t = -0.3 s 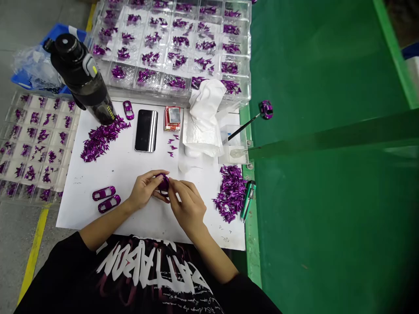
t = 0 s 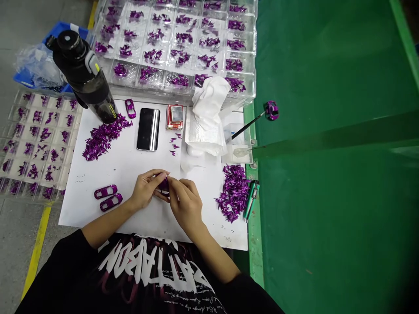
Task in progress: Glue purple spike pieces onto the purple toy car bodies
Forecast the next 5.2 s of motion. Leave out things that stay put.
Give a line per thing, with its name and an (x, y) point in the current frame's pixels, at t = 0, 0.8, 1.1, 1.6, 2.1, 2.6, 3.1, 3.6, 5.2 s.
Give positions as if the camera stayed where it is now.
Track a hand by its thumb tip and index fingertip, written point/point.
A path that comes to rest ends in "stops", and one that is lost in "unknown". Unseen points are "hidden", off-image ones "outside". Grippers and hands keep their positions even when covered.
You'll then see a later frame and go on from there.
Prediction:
purple toy car body: (164, 186) (165, 191) (165, 191) (147, 241) (140, 249) (139, 243) (140, 241) (143, 239) (101, 174)
left hand: (165, 174)/(169, 173) (167, 180)/(171, 180) (168, 179)/(173, 178) (154, 256)/(153, 227) (148, 262)/(145, 252) (146, 255)/(145, 247) (150, 251)/(146, 245) (152, 248)/(152, 240) (106, 173)/(106, 169)
right hand: (172, 185)/(163, 176) (168, 189)/(164, 188) (162, 191)/(163, 183) (148, 249)/(148, 231) (138, 255)/(139, 245) (137, 245)/(137, 235) (135, 243)/(141, 239) (133, 238)/(142, 235) unknown

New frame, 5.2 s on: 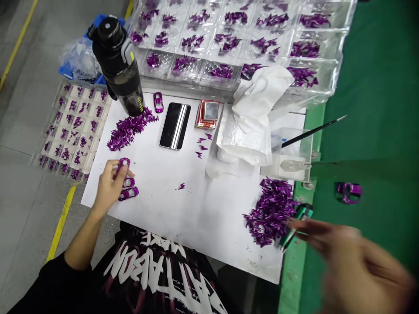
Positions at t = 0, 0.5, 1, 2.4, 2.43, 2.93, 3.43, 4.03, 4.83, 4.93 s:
purple toy car body: (348, 192) (284, 216) (244, 231) (181, 174) (181, 174) (180, 173) (182, 172) (183, 178) (186, 185) (186, 185)
white glue bottle: (212, 170) (212, 170) (212, 170) (226, 204) (226, 204) (223, 201) (220, 185) (218, 172) stops
left hand: (127, 166)/(127, 162) (121, 166)/(118, 157) (185, 207)/(185, 187) (194, 179)/(187, 157) (194, 179)/(187, 157) (193, 177)/(187, 156) (193, 176)/(186, 158) (194, 182)/(186, 170) (188, 174)/(193, 170) (188, 174)/(193, 169)

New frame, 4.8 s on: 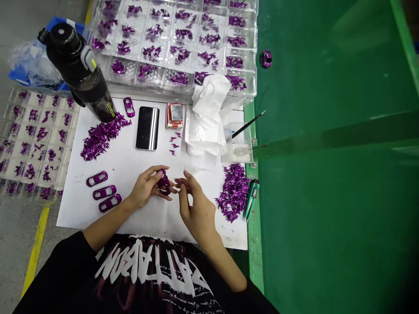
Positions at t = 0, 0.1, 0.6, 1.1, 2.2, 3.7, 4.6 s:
purple toy car body: (164, 183) (164, 183) (162, 182) (161, 182) (163, 240) (151, 242) (152, 213)
small purple spike piece: (175, 181) (175, 175) (165, 175) hidden hidden hidden hidden
left hand: (164, 172)/(169, 168) (164, 172)/(169, 167) (164, 172)/(168, 171) (163, 172)/(165, 171) (174, 269)/(168, 219) (161, 258)/(160, 249) (151, 216)/(153, 196)
right hand: (180, 187)/(178, 173) (179, 185)/(176, 173) (170, 184)/(162, 176) (167, 183)/(162, 178) (162, 243)/(165, 224) (144, 248)/(150, 239) (183, 177)/(189, 166)

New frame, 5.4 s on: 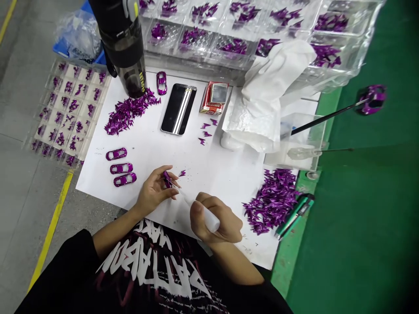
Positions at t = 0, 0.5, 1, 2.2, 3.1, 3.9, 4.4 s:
purple toy car body: (168, 181) (169, 179) (166, 179) (164, 181) (161, 181) (171, 188) (172, 186)
white glue bottle: (206, 217) (206, 213) (231, 167) hidden hidden (207, 160) (207, 160)
small purple spike piece: hidden hidden hidden hidden (144, 124) (186, 190) (173, 184)
left hand: (178, 191)/(172, 167) (178, 189)/(172, 166) (174, 185)/(171, 165) (172, 189)/(175, 172) (169, 189)/(171, 170) (179, 200)/(179, 178) (178, 194)/(178, 177)
right hand: (192, 200)/(200, 221) (191, 196)/(195, 213) (219, 160)/(225, 152) (133, 118)/(135, 113) (137, 124)/(142, 116) (186, 194)/(185, 187) (173, 193)/(172, 187)

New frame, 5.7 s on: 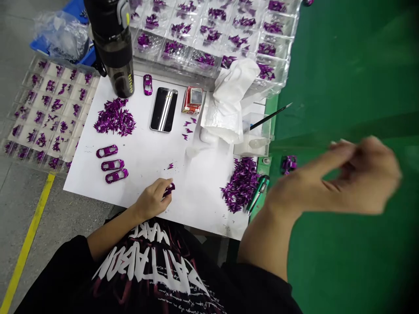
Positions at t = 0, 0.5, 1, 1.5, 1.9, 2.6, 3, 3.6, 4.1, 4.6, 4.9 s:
purple toy car body: (168, 189) (168, 188) (165, 183) (166, 181) (167, 189) (284, 253) outside hidden hidden hidden hidden
purple toy car body: (289, 165) (289, 165) (289, 165) (289, 165) (289, 165) (289, 165) (289, 165) (289, 165) (289, 165) (289, 165) (350, 247)
pile of purple spike pieces: (240, 184) (240, 184) (240, 184) (240, 184) (240, 184) (240, 184) (251, 184) (244, 187) (242, 188) (240, 189) (234, 187)
thin metal needle: hidden (184, 183) (182, 178) (186, 175) (325, 138) hidden hidden hidden hidden hidden hidden
left hand: (168, 192)/(176, 182) (170, 190)/(176, 180) (172, 186)/(171, 178) (172, 186)/(171, 177) (174, 190)/(176, 178) (278, 240)/(283, 215) (267, 200)/(271, 180) (269, 184)/(273, 173) (276, 183)/(281, 175) (262, 181)/(267, 175) (247, 215)/(252, 176)
right hand: (327, 154)/(337, 142) (195, 181)/(193, 175) (192, 178)/(192, 171) (205, 176)/(205, 170) (341, 133)/(334, 130) (272, 258)/(272, 255) (364, 298)/(345, 293) (226, 191)/(258, 187) (219, 177)/(265, 170) (231, 188)/(260, 180) (310, 220)/(305, 221)

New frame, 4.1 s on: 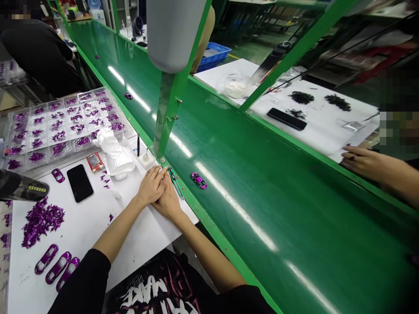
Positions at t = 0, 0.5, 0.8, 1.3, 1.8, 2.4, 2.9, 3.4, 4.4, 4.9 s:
purple toy car body: (199, 181) (199, 181) (196, 190) (102, 224) (54, 246) (46, 241) (45, 242) (45, 245) (56, 230) (69, 250)
white glue bottle: (118, 196) (118, 196) (118, 196) (118, 196) (117, 198) (126, 217) (122, 219) (131, 203) (114, 195) (114, 195)
pile of purple spike pieces: (161, 193) (159, 196) (158, 196) (152, 194) stops
left hand: (165, 179)/(167, 171) (154, 186)/(158, 178) (173, 209)/(157, 183) (129, 216)/(132, 203) (105, 228)/(105, 216) (106, 225)/(103, 214) (106, 224)/(103, 214) (106, 228)/(105, 218) (98, 210)/(98, 201) (114, 231)/(117, 226)
right hand: (148, 197)/(159, 175) (154, 199)/(159, 183) (196, 183)/(202, 183) (133, 223)/(138, 215) (108, 202)/(113, 192) (109, 216)/(122, 223) (109, 216)/(117, 225) (125, 192)/(124, 196) (143, 206)/(141, 204) (135, 213)/(135, 208)

